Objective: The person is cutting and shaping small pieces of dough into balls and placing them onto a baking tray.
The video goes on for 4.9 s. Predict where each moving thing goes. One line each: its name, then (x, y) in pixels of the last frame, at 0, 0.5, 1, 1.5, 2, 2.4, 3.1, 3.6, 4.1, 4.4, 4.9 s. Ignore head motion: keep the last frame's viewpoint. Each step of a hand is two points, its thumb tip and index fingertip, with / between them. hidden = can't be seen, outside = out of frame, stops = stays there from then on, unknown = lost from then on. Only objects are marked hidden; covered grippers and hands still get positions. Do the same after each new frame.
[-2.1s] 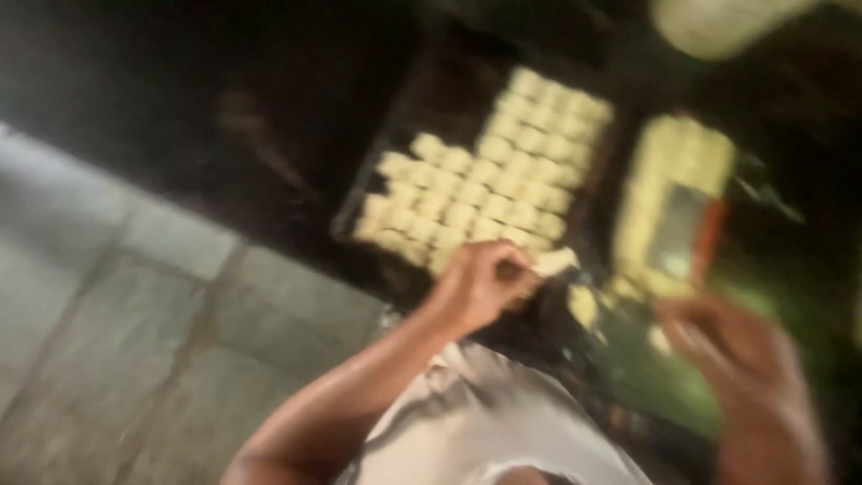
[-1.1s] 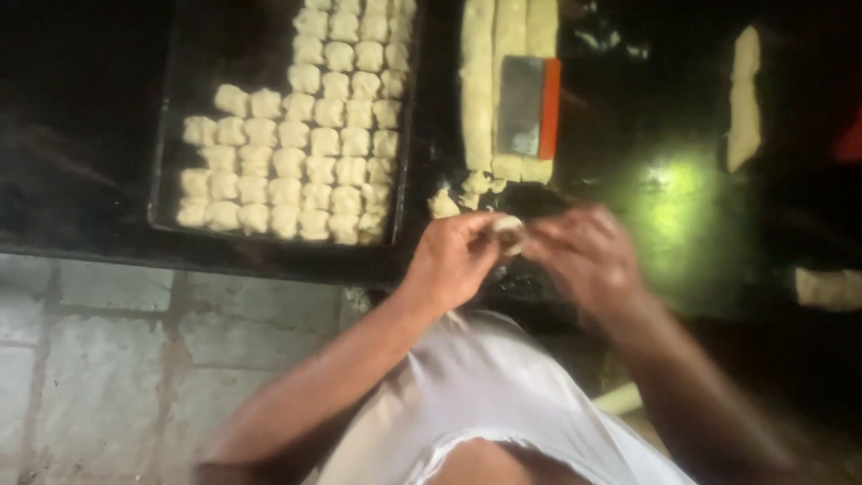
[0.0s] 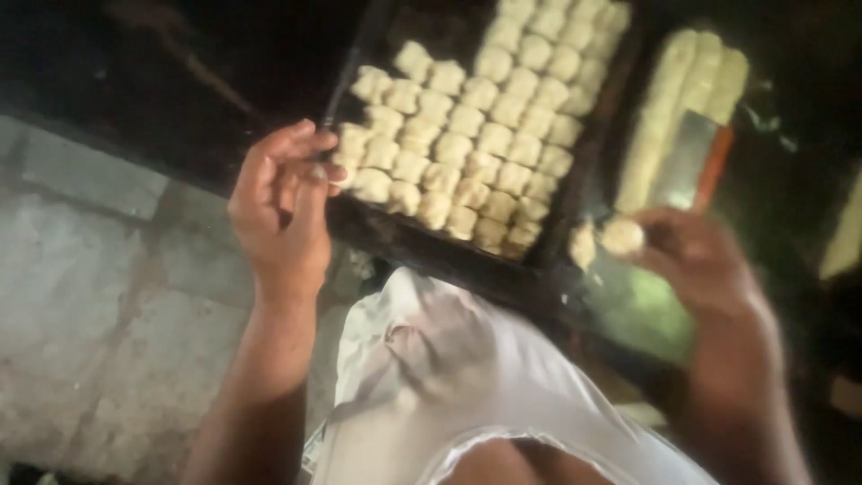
small dough piece: (621, 237) (391, 59) (402, 62) (414, 65) stops
small dough piece: (847, 396) hidden hidden hidden hidden (856, 420) (658, 313) (622, 298) (603, 285) (617, 290) (642, 313)
left hand: (319, 169)/(309, 130) (254, 185)/(240, 153) (339, 172)/(330, 139) (439, 122)/(426, 95) (397, 67)/(418, 50) (565, 139)/(588, 105) (664, 330)/(668, 327) (659, 324)/(646, 311) (608, 301)/(596, 296) (613, 304)/(609, 284) (654, 318)/(665, 307)
right hand: (624, 259)/(619, 231) (395, 72)/(407, 39) (406, 116)/(395, 53) (684, 185)/(643, 150) (781, 352)/(773, 342) outside (676, 356)/(704, 334) (653, 297)/(649, 277) (683, 336)/(678, 322) (642, 308)/(639, 277) (650, 355)/(680, 336)

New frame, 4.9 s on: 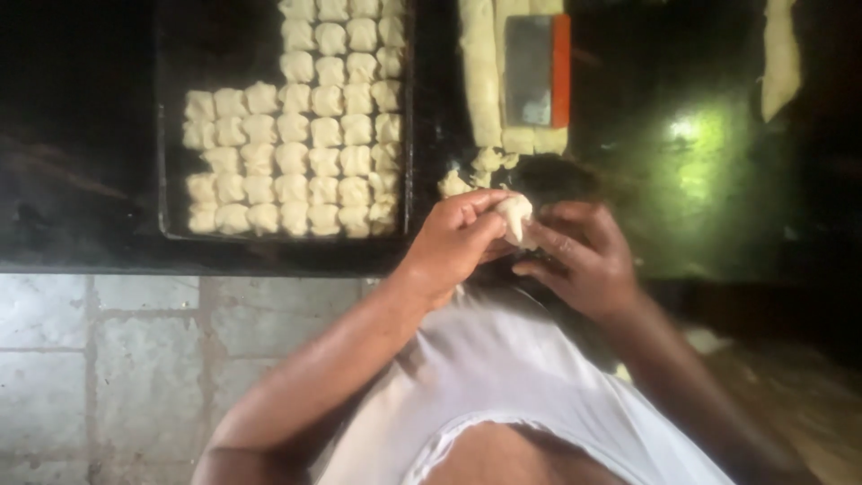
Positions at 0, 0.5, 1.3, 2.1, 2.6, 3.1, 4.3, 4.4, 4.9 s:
dough scraper with orange handle: (537, 71) (537, 71) (537, 71) (537, 71) (537, 71) (537, 71) (528, 96) (530, 71) outside
long dough strip: (547, 7) (547, 7) (547, 7) (547, 7) (547, 7) (547, 7) (547, 7) (547, 7) (537, 57)
small dough piece: (515, 218) (527, 216) (478, 220) (280, 61) (273, 68) (247, 51) stops
left hand: (508, 219)/(525, 203) (522, 236)/(520, 194) (225, 183)/(215, 154) (269, 65)/(275, 71) (264, 64)/(273, 55) unknown
right hand: (520, 255)/(528, 225) (544, 222)/(542, 202) (478, 220)/(479, 199) (382, 124)/(374, 106) (578, 212)/(575, 198) (785, 229)/(790, 223) (527, 41)/(535, 27) (526, 9)/outside (556, 76)/(573, 30)

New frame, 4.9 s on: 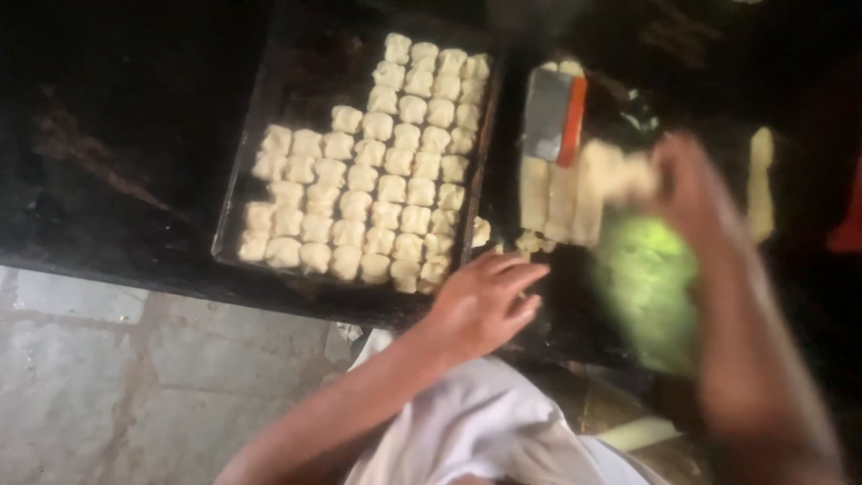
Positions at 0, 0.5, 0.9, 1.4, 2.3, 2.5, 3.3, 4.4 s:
long dough strip: (606, 179) (689, 373) (740, 356) (772, 353) (755, 366) (756, 357) (738, 367) (768, 365)
left hand: (532, 296)/(540, 261) (583, 330)/(584, 320) (634, 313)/(628, 306) (675, 348)/(685, 303) (652, 354)/(661, 336) (650, 352)/(655, 331) (613, 353)/(615, 330) (576, 320)/(590, 306)
right hand: (625, 200)/(645, 167) (791, 393)/(801, 375) outside outside (741, 374)/(749, 353) (702, 370)/(723, 349) (631, 357)/(643, 334) (612, 328)/(612, 312)

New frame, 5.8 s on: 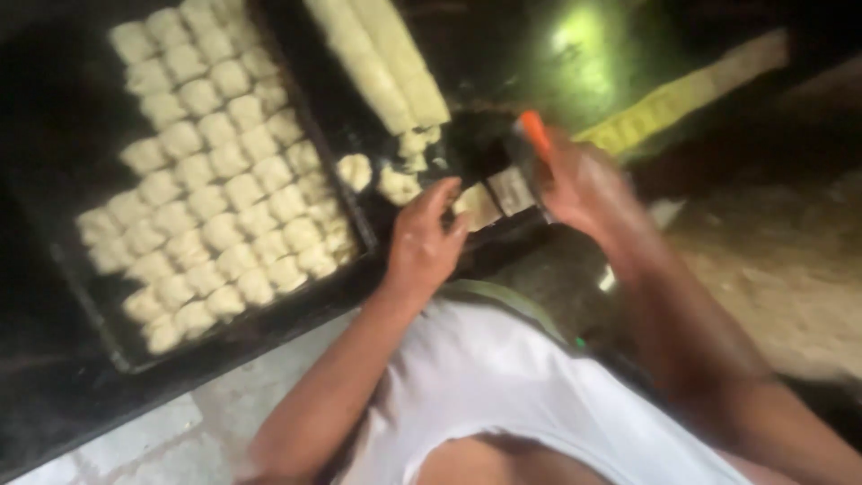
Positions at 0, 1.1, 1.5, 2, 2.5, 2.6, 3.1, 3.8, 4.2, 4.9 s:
dough scraper with orange handle: (531, 159) (771, 54) (802, 36) (580, 36) (564, 49) stops
small dough piece: hidden (530, 196) (530, 196) (514, 218) (446, 213) (420, 236) (351, 218) (460, 172) (457, 183) (468, 198)
left hand: (463, 219)/(451, 183) (487, 207)/(475, 177) (485, 217)/(468, 188) (488, 237)/(484, 206) (439, 226)/(432, 211) (419, 239)/(414, 224) (355, 216)/(352, 210) (458, 173)/(455, 157) (451, 174)/(440, 164) (458, 195)/(472, 178)
right hand: (545, 163)/(558, 140) (803, 42)/(768, 44) (803, 58)/(830, 28) (593, 80)/(605, 36) (487, 216)/(480, 207) (471, 229)/(461, 221) (470, 172)/(467, 168) (482, 223)/(471, 205) (505, 216)/(493, 205) (494, 221)/(488, 195)

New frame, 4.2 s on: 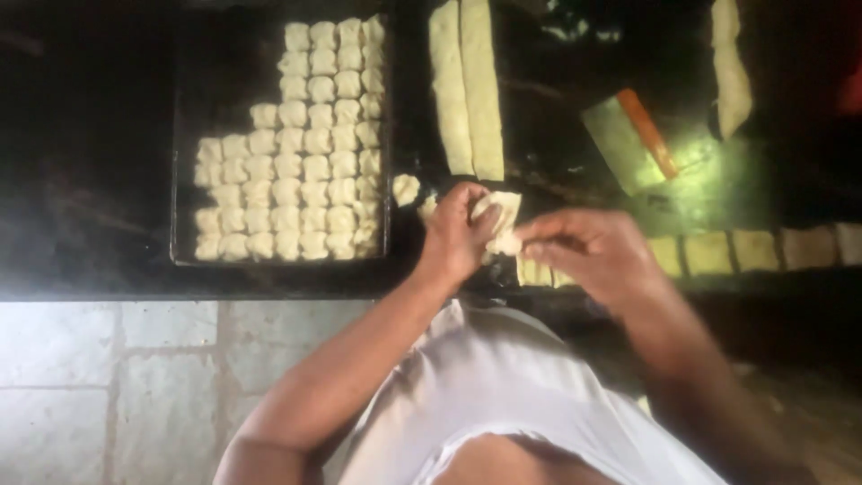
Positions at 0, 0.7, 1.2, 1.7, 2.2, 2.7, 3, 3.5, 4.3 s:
small dough piece: (498, 216) (502, 231) (489, 237) (479, 217) (484, 216) (499, 233) (498, 233) (408, 169) (289, 95)
left hand: (498, 207)/(492, 196) (494, 225)/(513, 216) (505, 245)/(488, 242) (479, 232)/(465, 204) (479, 216)/(490, 196) (464, 210)/(425, 153) (362, 191)/(346, 152) (252, 220)/(238, 192) (292, 97)/(287, 87)
right hand: (528, 258)/(522, 245) (516, 258)/(517, 232) (502, 214)/(495, 196) (494, 221)/(494, 206) (500, 232)/(498, 227) (501, 194)/(494, 176) (517, 177)/(512, 171) (411, 180)/(412, 160) (435, 135)/(430, 125)

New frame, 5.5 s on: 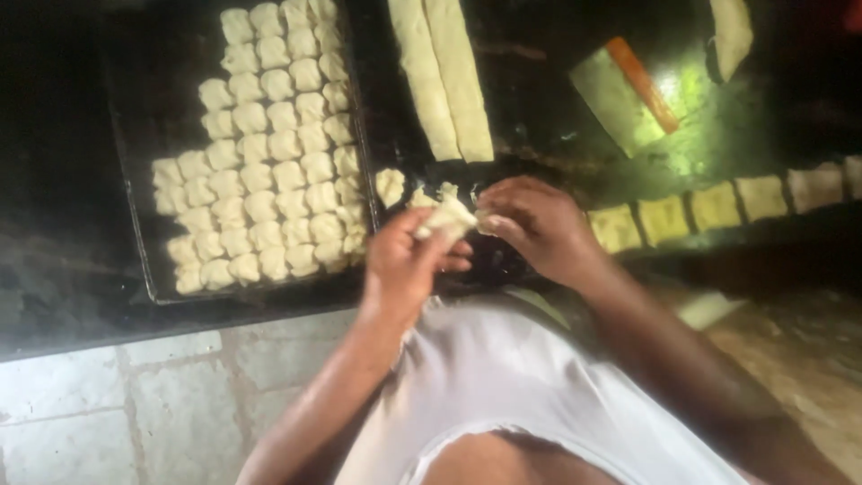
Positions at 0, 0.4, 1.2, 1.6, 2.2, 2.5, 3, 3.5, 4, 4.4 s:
small dough piece: (447, 218) (421, 214) (436, 221) (472, 227) (440, 245) (444, 240) (427, 225) (299, 223) (241, 112) (200, 33)
left hand: (446, 230)/(450, 213) (421, 231)/(418, 198) (422, 229)/(432, 213) (452, 256)/(440, 254) (431, 267)/(421, 277) (437, 261)/(414, 220) (423, 238)/(424, 217) (272, 243)/(243, 199) (150, 162)/(127, 137) (184, 41)/(180, 12)
right hand: (490, 229)/(487, 211) (467, 295)/(457, 284) (444, 254)/(442, 241) (479, 233)/(475, 204) (485, 213)/(478, 189) (457, 233)/(452, 216) (447, 244)/(440, 242) (290, 227)/(274, 211) (242, 12)/(251, 10) (361, 106)/(358, 93)

